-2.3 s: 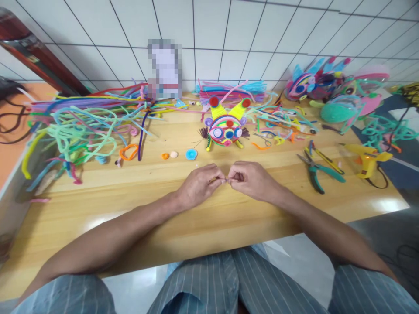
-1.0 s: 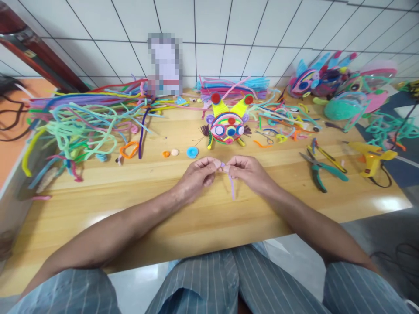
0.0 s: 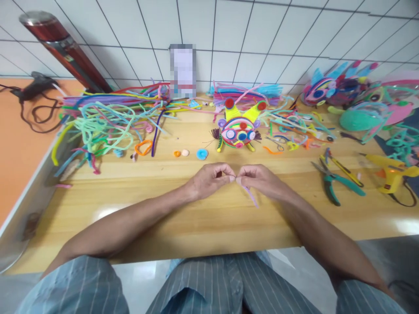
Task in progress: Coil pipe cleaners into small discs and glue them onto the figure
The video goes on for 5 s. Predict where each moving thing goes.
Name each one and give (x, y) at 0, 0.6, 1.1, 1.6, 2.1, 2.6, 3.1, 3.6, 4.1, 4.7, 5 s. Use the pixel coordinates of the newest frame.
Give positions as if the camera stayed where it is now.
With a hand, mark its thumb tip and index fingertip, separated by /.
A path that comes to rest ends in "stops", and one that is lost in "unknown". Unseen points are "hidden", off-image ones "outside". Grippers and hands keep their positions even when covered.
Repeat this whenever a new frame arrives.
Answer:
light purple pipe cleaner: (244, 185) (243, 187) (235, 177) (237, 180) (240, 185) (243, 185) (236, 178) (232, 182) (233, 178) (241, 185) (237, 184)
left hand: (236, 178)/(232, 180) (241, 180)/(233, 179) (235, 166)/(231, 174) (236, 170)/(230, 174) (239, 174)/(231, 176) (240, 174)/(233, 176) (237, 167)/(231, 175) (237, 169)/(230, 175) (237, 169)/(229, 175) (237, 177)/(233, 179) (237, 175)/(231, 178)
right hand: (236, 181)/(242, 185) (235, 179)/(242, 185) (231, 174)/(234, 179) (231, 176)/(236, 181) (234, 180)/(237, 184) (235, 178)/(239, 184) (233, 177)/(236, 183) (231, 176)/(235, 182) (230, 177)/(235, 183) (237, 181)/(240, 186) (233, 179)/(236, 185)

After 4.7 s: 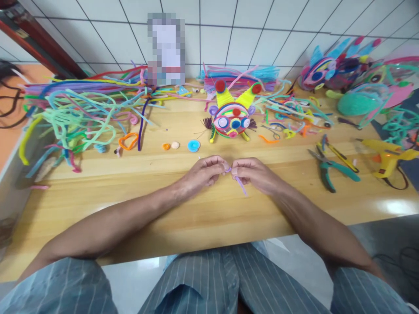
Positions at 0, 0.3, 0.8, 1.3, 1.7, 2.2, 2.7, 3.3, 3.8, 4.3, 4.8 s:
light purple pipe cleaner: (236, 176) (231, 176) (236, 176) (230, 171) (231, 174) (235, 177) (230, 169) (230, 167) (228, 173) (232, 171) (230, 166)

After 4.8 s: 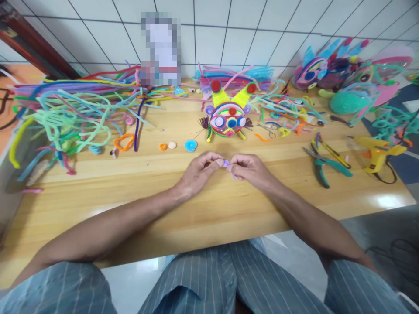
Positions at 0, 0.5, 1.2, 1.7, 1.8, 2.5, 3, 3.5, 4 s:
left hand: (226, 163)/(224, 165) (225, 170)/(227, 174) (229, 167)/(225, 168) (227, 160)/(222, 165) (228, 164)/(225, 165) (227, 161)/(222, 162) stops
right hand: (226, 168)/(232, 174) (229, 174)/(235, 180) (228, 169)/(232, 173) (226, 166)/(228, 170) (227, 167)/(231, 171) (226, 164)/(229, 168) (225, 164)/(227, 168) stops

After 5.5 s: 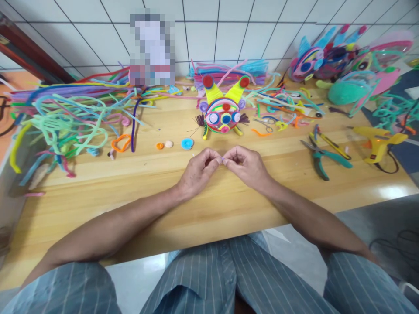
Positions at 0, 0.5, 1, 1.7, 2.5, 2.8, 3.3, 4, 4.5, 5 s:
right hand: (223, 160)/(225, 162) (222, 158)/(218, 154) (222, 158)/(222, 156) (223, 157)/(223, 156) (222, 157)/(224, 155) (222, 163)/(223, 162) (223, 160)/(222, 156) (223, 163)/(221, 163) (222, 159)/(224, 156) (226, 154)/(227, 148)

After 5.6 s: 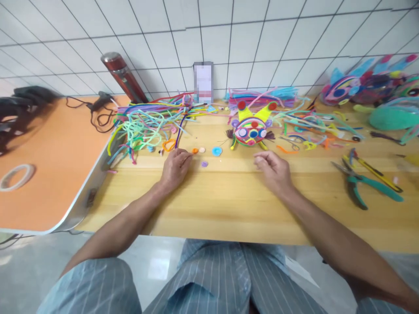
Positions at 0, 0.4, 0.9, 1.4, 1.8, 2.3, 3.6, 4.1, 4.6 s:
light purple pipe cleaner: (204, 164) (206, 166) (208, 161) (206, 159) (205, 159) hidden (269, 120) stops
left hand: (190, 157)/(194, 156) (203, 168)/(205, 165) (206, 178)/(210, 163) (205, 179)/(209, 161) (202, 163)/(205, 158) (205, 159)/(205, 159) (241, 145)/(243, 127) stops
right hand: (257, 159)/(254, 159) (254, 162)/(257, 170) (251, 169)/(253, 176) (249, 172)/(250, 179) (250, 172)/(256, 181) (252, 165)/(258, 173) (269, 118)/(278, 127) (264, 120)/(268, 131) (268, 121)/(270, 128)

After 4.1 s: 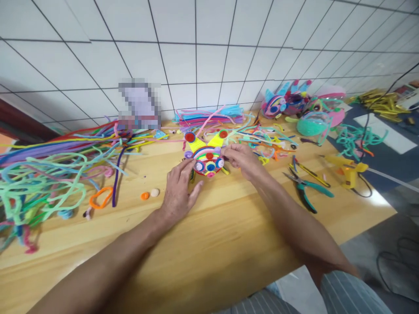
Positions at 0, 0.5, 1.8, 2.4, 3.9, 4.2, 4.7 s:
light purple pipe cleaner: (223, 152) (224, 150) (226, 234) (216, 172) (142, 182) hidden hidden
left hand: (200, 181)/(197, 160) (201, 180)/(198, 161) (228, 238)/(224, 241) (212, 221)/(212, 220) (142, 184)/(145, 187) (149, 193)/(144, 196) (146, 195)/(150, 192)
right hand: (218, 150)/(225, 159) (222, 150)/(226, 156) (231, 235)/(231, 235) (220, 173)/(219, 173) (213, 229)/(213, 220) (211, 226)/(212, 217) (211, 223)/(211, 214)

